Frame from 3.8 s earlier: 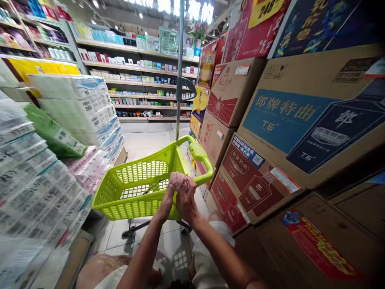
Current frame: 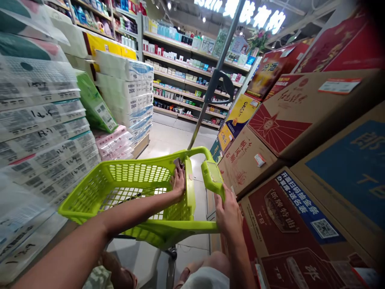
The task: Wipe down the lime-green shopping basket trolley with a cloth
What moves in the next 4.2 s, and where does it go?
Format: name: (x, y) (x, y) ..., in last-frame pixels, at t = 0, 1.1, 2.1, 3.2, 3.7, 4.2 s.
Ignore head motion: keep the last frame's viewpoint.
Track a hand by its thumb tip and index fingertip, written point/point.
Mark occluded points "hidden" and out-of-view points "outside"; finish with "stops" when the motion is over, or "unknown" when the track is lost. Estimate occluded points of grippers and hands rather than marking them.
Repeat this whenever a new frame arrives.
lime-green shopping trolley: (147, 195) (156, 192) stops
pink cloth: (179, 165) (205, 169) hidden (211, 158) (199, 165) (187, 168)
left hand: (182, 170)/(180, 168) (205, 168)/(210, 167) unknown
right hand: (221, 196)/(221, 184) (229, 190)/(228, 180) (228, 187)/(227, 177) (232, 193)/(229, 179) stops

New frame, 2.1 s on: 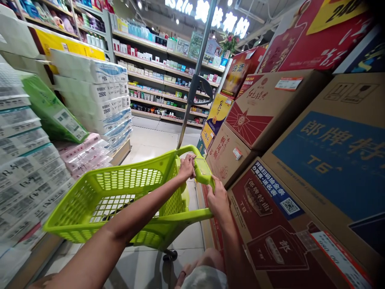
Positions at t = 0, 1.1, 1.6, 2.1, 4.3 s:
pink cloth: hidden (192, 159) (181, 167) (171, 172) (174, 167)
right hand: (210, 185)/(209, 175) (214, 190)/(211, 177) (215, 190)/(212, 178) (217, 190)/(213, 179) (218, 192)/(215, 181)

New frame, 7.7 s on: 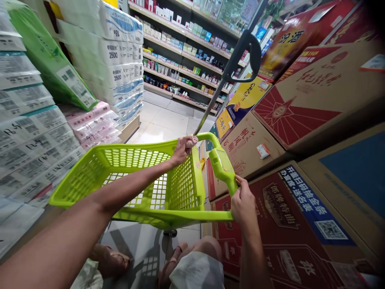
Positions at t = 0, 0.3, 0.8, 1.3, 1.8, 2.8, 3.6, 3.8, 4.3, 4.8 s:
lime-green shopping trolley: (147, 183) (149, 183) (149, 190) (147, 194) (151, 200) (152, 199) (150, 198) (149, 198) (146, 197) (144, 209)
pink cloth: (190, 142) (199, 174) (206, 203) (201, 208) (180, 216) (125, 210) (75, 206) (76, 206) (63, 219) (104, 221)
left hand: (190, 149)/(192, 144) (194, 183)/(203, 180) (194, 218)/(212, 215) (193, 236)/(212, 219) (167, 238)/(186, 214) (123, 229)/(135, 205) (79, 219)/(87, 201) (67, 220)/(70, 203) (76, 225)/(70, 214) (104, 225)/(103, 211)
right hand: (238, 191)/(233, 178) (238, 189)/(233, 176) (240, 188)/(234, 176) (237, 197)/(233, 185) (227, 206)/(223, 190) (198, 214)/(193, 197) (170, 217)/(172, 214) (170, 218)/(172, 216) (169, 222)/(169, 217) (193, 233)/(190, 219)

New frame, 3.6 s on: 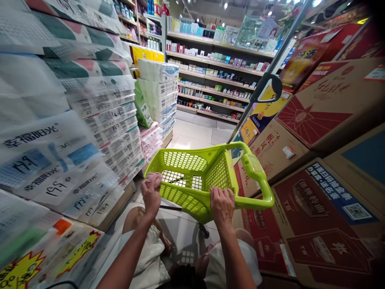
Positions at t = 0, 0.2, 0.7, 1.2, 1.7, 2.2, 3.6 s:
pink cloth: (153, 180) (153, 181) (147, 187) (168, 192) (194, 199) (216, 204) (165, 193)
left hand: (155, 188)/(159, 178) (149, 188)/(150, 178) (152, 192)/(150, 185) (168, 194)/(166, 186) (191, 201)/(193, 192) (215, 210)/(223, 203) (173, 195)/(169, 193)
right hand: (212, 188)/(212, 189) (212, 189)/(212, 191) (211, 191)/(210, 191) (230, 193)/(227, 187) (243, 198)/(239, 191) (247, 200)/(243, 193) (205, 193)/(205, 189)

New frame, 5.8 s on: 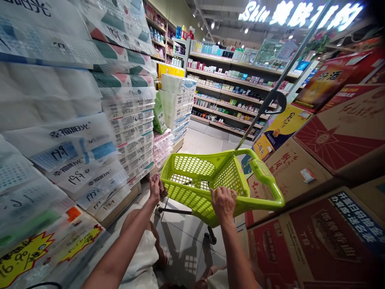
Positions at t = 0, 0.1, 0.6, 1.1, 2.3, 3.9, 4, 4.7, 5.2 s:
lime-green shopping trolley: (208, 181) (207, 181) (210, 184) (217, 183) (218, 186) (218, 188) (218, 189) (222, 189) (224, 186)
pink cloth: (161, 187) (161, 185) (164, 170) (172, 184) (173, 191) (172, 190) (170, 187) (175, 189) (198, 174)
left hand: (159, 174)/(157, 177) (159, 174)/(158, 177) (170, 172)/(169, 168) (177, 184)/(175, 181) (172, 186)/(173, 187) (174, 183)/(171, 186) (174, 183)/(171, 185) (181, 193)/(180, 191) (202, 177)/(203, 175)
right hand: (212, 189)/(215, 193) (197, 188)/(200, 190) (189, 192)/(193, 193) (202, 195)/(205, 197) (205, 203)/(206, 213) (205, 204)/(205, 213) (206, 205)/(206, 215) (204, 215)/(204, 219) (196, 224)/(204, 224)

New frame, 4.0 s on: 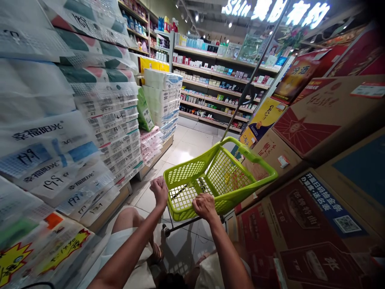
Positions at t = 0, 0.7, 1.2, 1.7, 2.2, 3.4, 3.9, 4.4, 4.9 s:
pink cloth: (159, 184) (164, 186) (187, 169) (187, 180) (186, 176) (187, 182) (187, 178) (184, 175) (175, 168)
left hand: (163, 180)/(160, 182) (170, 189)/(169, 187) (190, 172)/(191, 170) (190, 182)/(191, 178) (191, 176)/(191, 177) (191, 184)/(189, 183) (190, 180)/(189, 178) (186, 174)/(187, 170) (177, 168)/(177, 163)
right hand: (194, 198)/(196, 207) (193, 207)/(194, 211) (186, 217)/(194, 216) (195, 216)/(202, 220) (202, 215)/(207, 221) (206, 214)/(200, 215) (215, 216)/(208, 222) (216, 205)/(213, 210) (214, 205)/(214, 213)

